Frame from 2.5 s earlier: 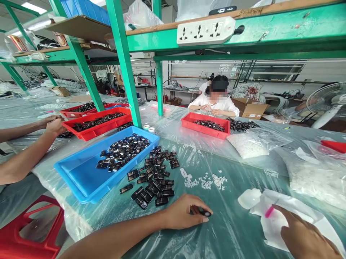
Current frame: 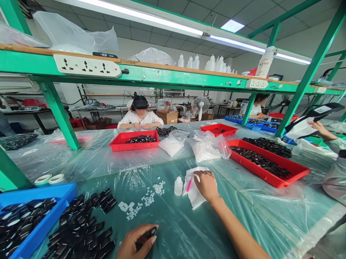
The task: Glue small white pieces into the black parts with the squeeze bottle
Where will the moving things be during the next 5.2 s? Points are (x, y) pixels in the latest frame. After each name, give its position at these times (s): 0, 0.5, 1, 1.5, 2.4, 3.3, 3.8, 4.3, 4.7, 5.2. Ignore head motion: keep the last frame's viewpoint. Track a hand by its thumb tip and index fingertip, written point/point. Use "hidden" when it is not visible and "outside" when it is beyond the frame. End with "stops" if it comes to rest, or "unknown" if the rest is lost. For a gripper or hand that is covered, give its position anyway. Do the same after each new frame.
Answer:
small black plastic part: (146, 237) (147, 232) (150, 239) (151, 242) (156, 255) (154, 244) (154, 231) (151, 235) (149, 237) (147, 234)
left hand: (156, 233)/(159, 228) (157, 229)/(156, 220) (158, 233)/(158, 222) (158, 238)/(158, 224) (162, 258)/(165, 240) (162, 245)/(167, 232) (161, 230)/(164, 231) (157, 233)/(161, 241) (156, 234)/(156, 248) (153, 231)/(155, 245)
right hand: (194, 178)/(195, 173) (195, 178)/(196, 172) (187, 187)/(186, 180) (177, 217)/(171, 214) (146, 214)/(141, 213) (148, 206)/(147, 205) (162, 222)/(160, 215) (162, 226)/(158, 220) (160, 228)/(157, 221) (158, 226)/(153, 219)

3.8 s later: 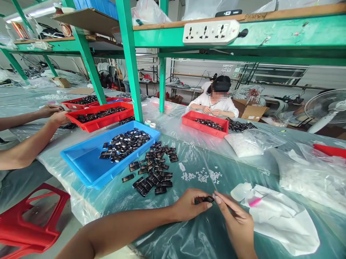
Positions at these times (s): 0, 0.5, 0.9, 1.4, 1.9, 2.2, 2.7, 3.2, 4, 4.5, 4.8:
small black plastic part: (205, 199) (204, 200) (203, 200) (201, 197) (204, 209) (204, 209) (202, 198) (205, 199) (205, 204) (207, 207) (204, 201)
left hand: (214, 205)/(213, 207) (212, 204)/(210, 213) (212, 204)/(205, 212) (209, 200)/(204, 209) (212, 218)/(199, 217) (211, 217)/(199, 217) (211, 204)/(212, 210) (211, 203)/(213, 211) (211, 209)/(216, 211) (211, 212)/(213, 219) (210, 204)/(208, 215)
right hand: (217, 200)/(214, 194) (215, 203)/(212, 196) (213, 203)/(210, 195) (211, 199)/(206, 191) (202, 182)/(198, 180) (194, 178)/(191, 178) (211, 187)/(210, 184) (220, 197)/(216, 190) (216, 206)/(215, 212) (215, 207)/(212, 205) (213, 201)/(211, 200)

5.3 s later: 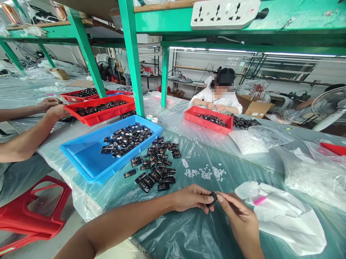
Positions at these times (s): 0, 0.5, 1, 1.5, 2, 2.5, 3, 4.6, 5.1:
small black plastic part: (211, 199) (206, 186) hidden hidden hidden hidden hidden hidden hidden
small black plastic part: hidden hidden hidden hidden (179, 153) (177, 155) (164, 170) (194, 170) (195, 167)
left hand: (216, 198)/(220, 206) (214, 194)/(215, 192) (144, 130)/(137, 116) (160, 153)/(166, 152) (183, 150)/(184, 150) (182, 153)/(181, 153) (168, 174)/(169, 169) (201, 168)/(197, 169) (198, 160)/(196, 166)
right hand: (220, 200)/(217, 195) (216, 203)/(218, 190) (209, 213)/(202, 204) stops

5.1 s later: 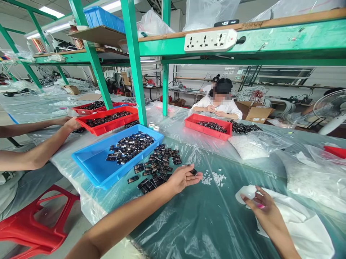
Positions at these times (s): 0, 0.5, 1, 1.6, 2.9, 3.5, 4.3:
small black plastic part: (193, 171) (193, 172) (200, 191) stops
translucent squeeze bottle: (245, 194) (246, 191) (229, 194) (229, 196) (223, 199) (223, 202) (223, 202)
left hand: (196, 164)/(194, 170) (203, 176)/(198, 175) (207, 196)/(210, 193) (210, 202)/(207, 197) (208, 201)/(205, 197) (208, 202)/(206, 195) (206, 198)/(206, 196)
right hand: (244, 194)/(254, 186) (242, 193)/(247, 188) (237, 195)/(226, 192) (238, 193)/(235, 205) (228, 201)/(226, 197) (226, 205)/(224, 199) (225, 204)/(224, 200)

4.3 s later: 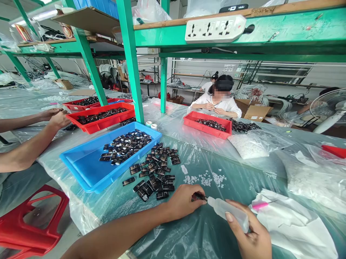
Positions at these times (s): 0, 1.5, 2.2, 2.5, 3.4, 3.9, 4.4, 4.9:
translucent squeeze bottle: (228, 212) (228, 210) (229, 211) (229, 212) (227, 212) (228, 215) (235, 208) (233, 207)
right hand: (228, 211)/(227, 205) (231, 206)/(228, 203) (228, 211)/(229, 205) (229, 210)/(228, 207) (226, 211)/(226, 205) (227, 212)/(227, 209) (243, 203)/(232, 201) (239, 201)/(228, 201)

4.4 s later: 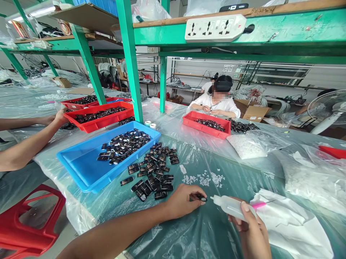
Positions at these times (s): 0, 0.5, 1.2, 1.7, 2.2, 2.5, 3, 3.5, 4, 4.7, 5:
small black plastic part: (200, 197) (200, 198) (200, 199) (200, 197) (202, 202) (203, 206) (207, 228) (204, 217) (206, 207) (204, 203) (204, 201)
translucent squeeze bottle: (234, 208) (231, 207) (228, 214) (237, 199) (236, 194) stops
left hand: (206, 202)/(208, 200) (208, 207)/(203, 199) (209, 208)/(202, 200) (209, 208)/(205, 199) (210, 212)/(210, 206) (212, 218)/(213, 212) (213, 243)/(219, 237) (214, 234)/(220, 227) (215, 217)/(215, 214) (213, 209)/(208, 215) (213, 207)/(212, 214)
right hand: (241, 203)/(230, 201) (238, 201)/(226, 201) (226, 211)/(227, 208) (237, 202)/(232, 194) (231, 199)/(237, 192) (253, 201)/(265, 191) (194, 177)/(189, 175) (207, 180)/(202, 175) (219, 203)/(215, 193) (214, 207)/(210, 197) (213, 207)/(210, 193)

